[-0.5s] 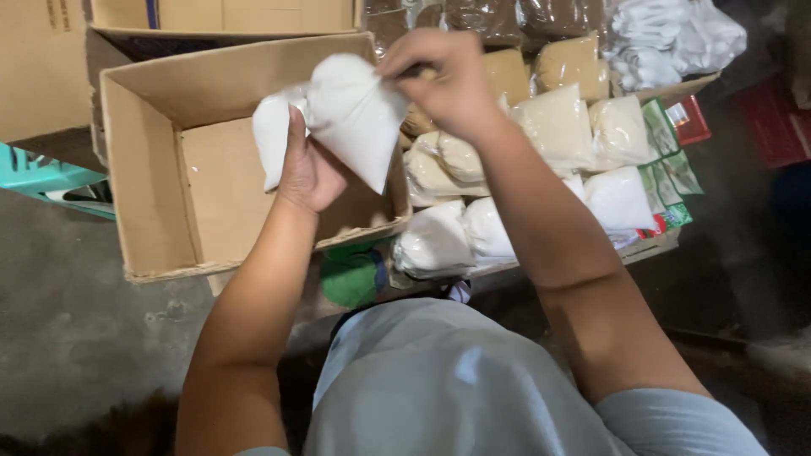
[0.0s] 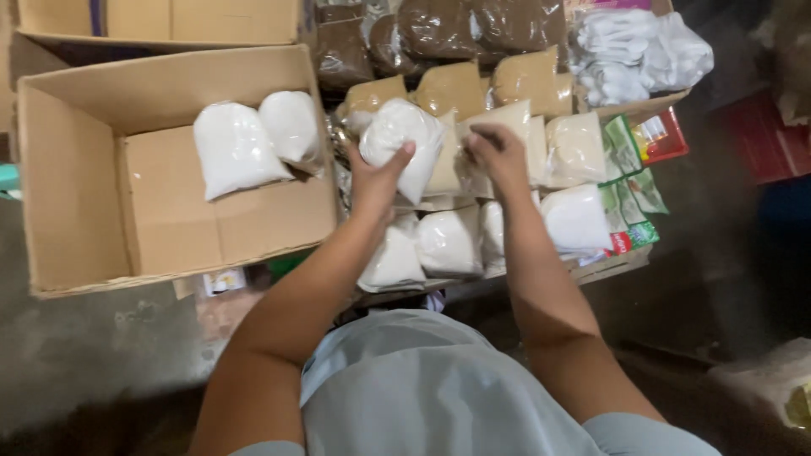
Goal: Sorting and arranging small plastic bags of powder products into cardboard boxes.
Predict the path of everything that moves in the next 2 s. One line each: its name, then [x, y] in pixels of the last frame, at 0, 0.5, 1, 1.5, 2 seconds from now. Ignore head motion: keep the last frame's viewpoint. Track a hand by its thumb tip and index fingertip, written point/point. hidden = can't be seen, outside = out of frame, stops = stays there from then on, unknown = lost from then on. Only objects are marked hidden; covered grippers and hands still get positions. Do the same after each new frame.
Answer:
bag of white powder: [402, 143] [494, 156] [422, 171] [408, 166] [442, 159]
bag of cream powder: [498, 137] [498, 137] [489, 148] [493, 145] [515, 142]
left hand: [413, 149]/[376, 132] [509, 179]/[469, 148] [402, 174]/[399, 165] [380, 172]/[385, 161] [411, 159]/[419, 155]
right hand: [470, 139]/[472, 128] [508, 171]/[509, 149] [496, 199]/[502, 124] [511, 174]/[512, 128] [534, 175]/[538, 130]

